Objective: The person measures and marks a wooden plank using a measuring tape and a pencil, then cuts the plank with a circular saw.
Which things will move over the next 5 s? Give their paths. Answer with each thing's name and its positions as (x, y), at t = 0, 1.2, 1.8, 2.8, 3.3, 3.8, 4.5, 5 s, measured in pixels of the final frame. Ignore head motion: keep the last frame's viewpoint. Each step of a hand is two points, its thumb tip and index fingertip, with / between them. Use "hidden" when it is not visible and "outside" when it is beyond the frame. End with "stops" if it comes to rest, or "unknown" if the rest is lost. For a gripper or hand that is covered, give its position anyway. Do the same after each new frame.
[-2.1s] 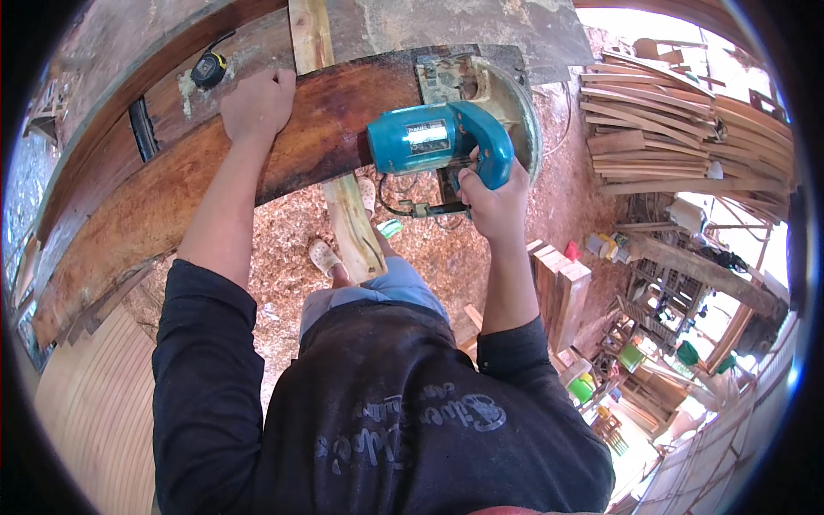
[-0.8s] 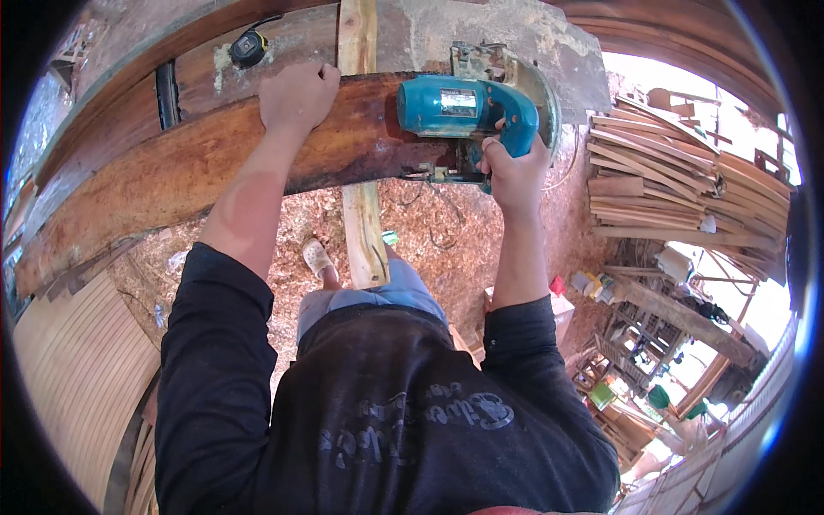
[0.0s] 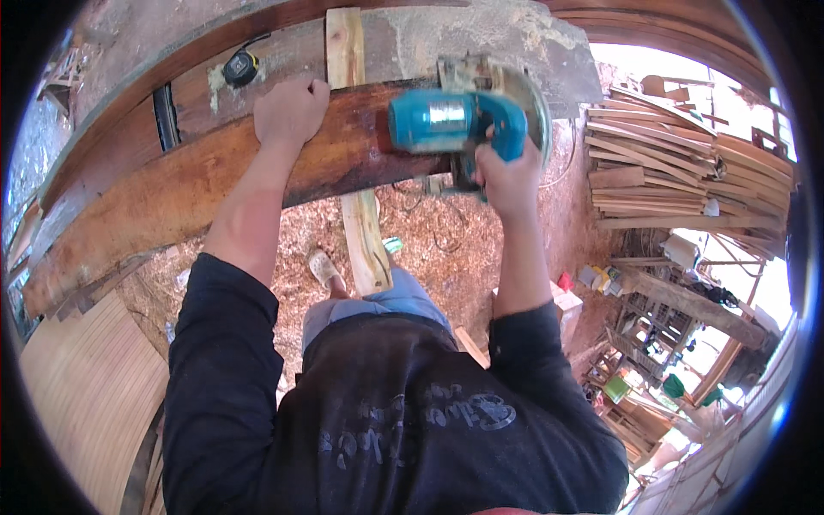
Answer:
teal circular saw: (471, 122) (506, 345) (481, 344) (481, 337) (486, 321) (484, 316) (516, 336) (504, 312)
long dark reddish-brown wooden plank: (294, 152) (294, 152) (294, 152) (294, 152) (294, 152) (294, 152) (220, 166) (248, 182)
left hand: (321, 77)/(310, 84) (312, 145)/(272, 96) (318, 155)/(284, 107) (538, 133)/(525, 119) (531, 145)/(513, 126) (537, 158)/(528, 143) (235, 161)/(252, 151) (239, 165)/(244, 169)
right hand: (483, 146)/(488, 137) (509, 353)/(512, 349) (490, 342)/(492, 336) (485, 342)/(488, 337) (488, 327)/(491, 320) (487, 321)/(491, 312) (500, 337)/(500, 336) (511, 312)/(512, 309)

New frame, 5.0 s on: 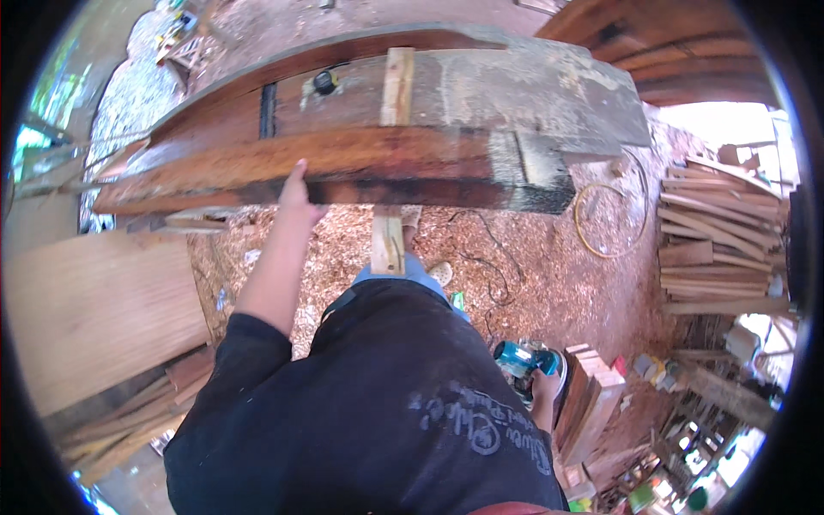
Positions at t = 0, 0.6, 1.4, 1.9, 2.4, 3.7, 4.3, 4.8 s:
teal circular saw: (528, 364) (528, 374) (533, 364) (531, 360) (520, 379) (529, 339) (530, 365) (550, 368)
long dark reddish-brown wooden plank: (309, 162) (313, 136) (289, 134) (315, 126) (322, 115) (333, 105) (313, 117) (304, 129)
left hand: (306, 149)/(313, 160) (303, 118)/(275, 138) (363, 148)/(348, 98) (372, 110)/(355, 72) (371, 89)/(358, 69) (375, 78)/(358, 63) (255, 137)/(264, 151) (231, 134)/(253, 142)
right hand: (535, 366)/(537, 363) (528, 377)/(530, 375) (530, 372)/(532, 367) (541, 364)/(545, 356) (526, 385)/(530, 380) (533, 346)/(538, 339) (530, 367)/(532, 360) (553, 373)/(555, 367)

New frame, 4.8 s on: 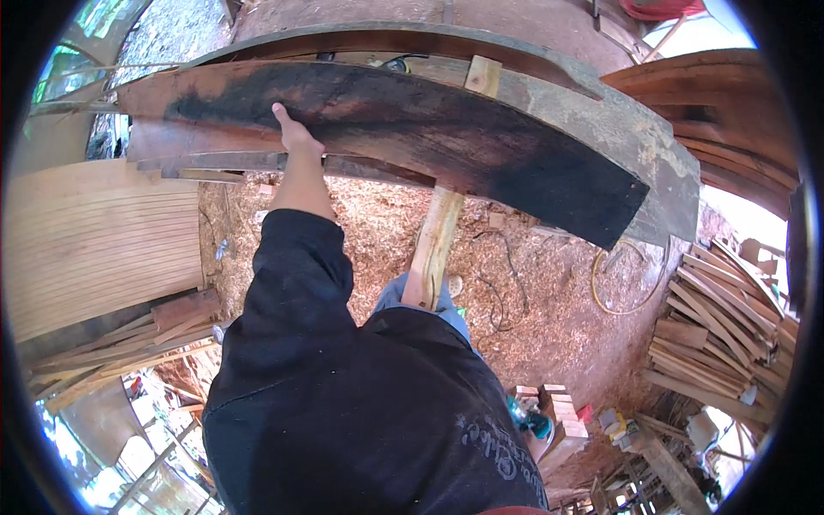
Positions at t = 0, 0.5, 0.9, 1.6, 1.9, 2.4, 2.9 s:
teal circular saw: (528, 417) (535, 398) (544, 370) (544, 307) (541, 295) (543, 293) (543, 287)
long dark reddish-brown wooden plank: (360, 113) (385, 140) (391, 127) (412, 137) stops
left hand: (276, 98)/(298, 109) (289, 112)/(308, 129) (301, 112)/(306, 132) (400, 92)/(373, 71) (401, 95)/(380, 72) (402, 98)/(382, 76) (415, 106)/(399, 80)
right hand: (529, 423)/(533, 417) (540, 403)/(544, 396) (543, 384)/(552, 376) (532, 333)/(545, 318) (530, 324)/(542, 317) (531, 322)/(541, 313) (528, 318)/(539, 307)

